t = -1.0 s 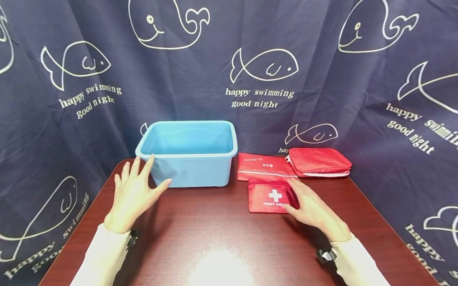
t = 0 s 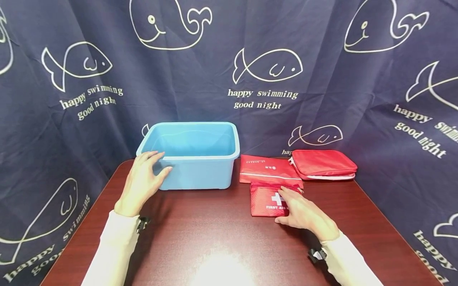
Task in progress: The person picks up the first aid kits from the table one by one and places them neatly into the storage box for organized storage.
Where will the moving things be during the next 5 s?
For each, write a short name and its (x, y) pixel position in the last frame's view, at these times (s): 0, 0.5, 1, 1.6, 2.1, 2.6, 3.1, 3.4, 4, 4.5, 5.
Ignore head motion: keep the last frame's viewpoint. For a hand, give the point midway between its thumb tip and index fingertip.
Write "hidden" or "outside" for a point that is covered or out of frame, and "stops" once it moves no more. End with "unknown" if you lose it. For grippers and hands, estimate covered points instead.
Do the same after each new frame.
small red first aid pouch with white cross: (276, 199) (276, 199) (275, 199) (275, 197) (275, 194) (275, 189) (274, 182) (274, 175) (273, 158) (259, 146) (245, 133)
right hand: (283, 206) (283, 205) (285, 208) (287, 207) (287, 204) (290, 198) (293, 189) (296, 183) (297, 165) (282, 154) (267, 141)

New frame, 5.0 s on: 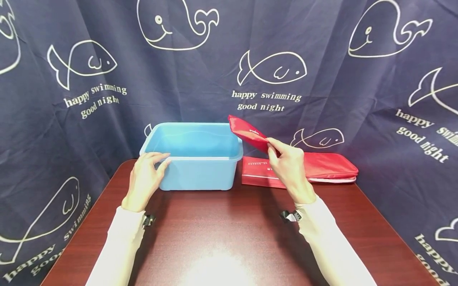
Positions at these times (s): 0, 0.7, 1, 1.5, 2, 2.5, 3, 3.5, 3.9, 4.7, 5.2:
small red first aid pouch with white cross: (250, 134) (228, 124) (218, 122) (206, 120) (197, 120) (201, 124) (206, 127) hidden hidden hidden hidden
right hand: (272, 143) (249, 132) (240, 130) (227, 127) (217, 126) (219, 129) (223, 131) (227, 133) (246, 137) (273, 159) (278, 164)

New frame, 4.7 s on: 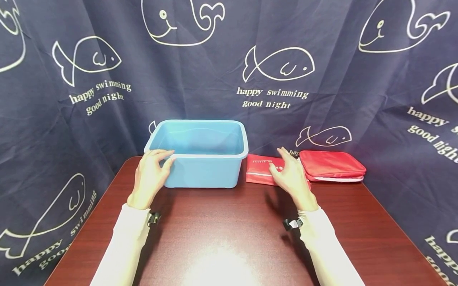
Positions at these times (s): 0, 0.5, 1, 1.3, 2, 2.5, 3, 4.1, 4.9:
flat red first aid pouch with white stripe: (270, 172) (270, 172) (270, 172) (270, 172) (270, 172) (275, 169) (274, 167) (276, 164) (277, 153)
right hand: (279, 157) (283, 162) (284, 173) (285, 176) (284, 177) (284, 176) (286, 177) (289, 173) (293, 164)

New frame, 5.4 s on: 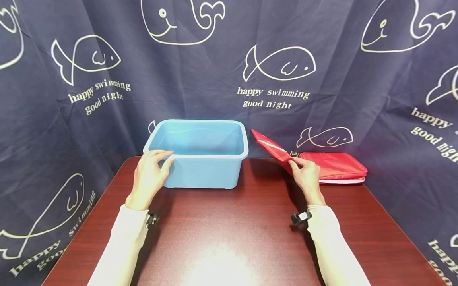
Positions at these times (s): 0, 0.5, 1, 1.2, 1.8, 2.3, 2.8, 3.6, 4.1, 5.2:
flat red first aid pouch with white stripe: (274, 150) (277, 142) (277, 136) (278, 134) (276, 129) (266, 124) (252, 114) (228, 105) (216, 104) (206, 119)
right hand: (295, 159) (299, 151) (301, 146) (302, 144) (302, 141) (291, 135) (278, 126) (254, 118) (240, 116) (228, 127)

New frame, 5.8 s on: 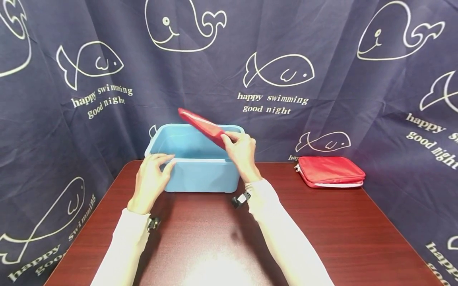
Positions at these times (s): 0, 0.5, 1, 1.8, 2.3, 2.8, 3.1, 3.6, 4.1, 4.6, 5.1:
flat red first aid pouch with white stripe: (205, 129) (202, 157) stops
right hand: (227, 132) (228, 133) (238, 135) (268, 147) (287, 151) (306, 154) (316, 154) (333, 155) (343, 163) (339, 172) (335, 176)

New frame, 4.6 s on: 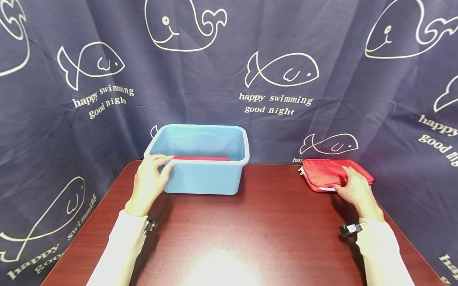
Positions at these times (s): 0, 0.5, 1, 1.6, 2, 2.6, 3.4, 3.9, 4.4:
large red zippered first aid case: (336, 174) (336, 174) (335, 173) (334, 172) (331, 171) (322, 165) (300, 166) (286, 155) (274, 135)
right hand: (344, 176) (341, 180) (340, 181) (340, 180) (341, 177) (345, 166) (332, 158) (322, 147) (312, 129)

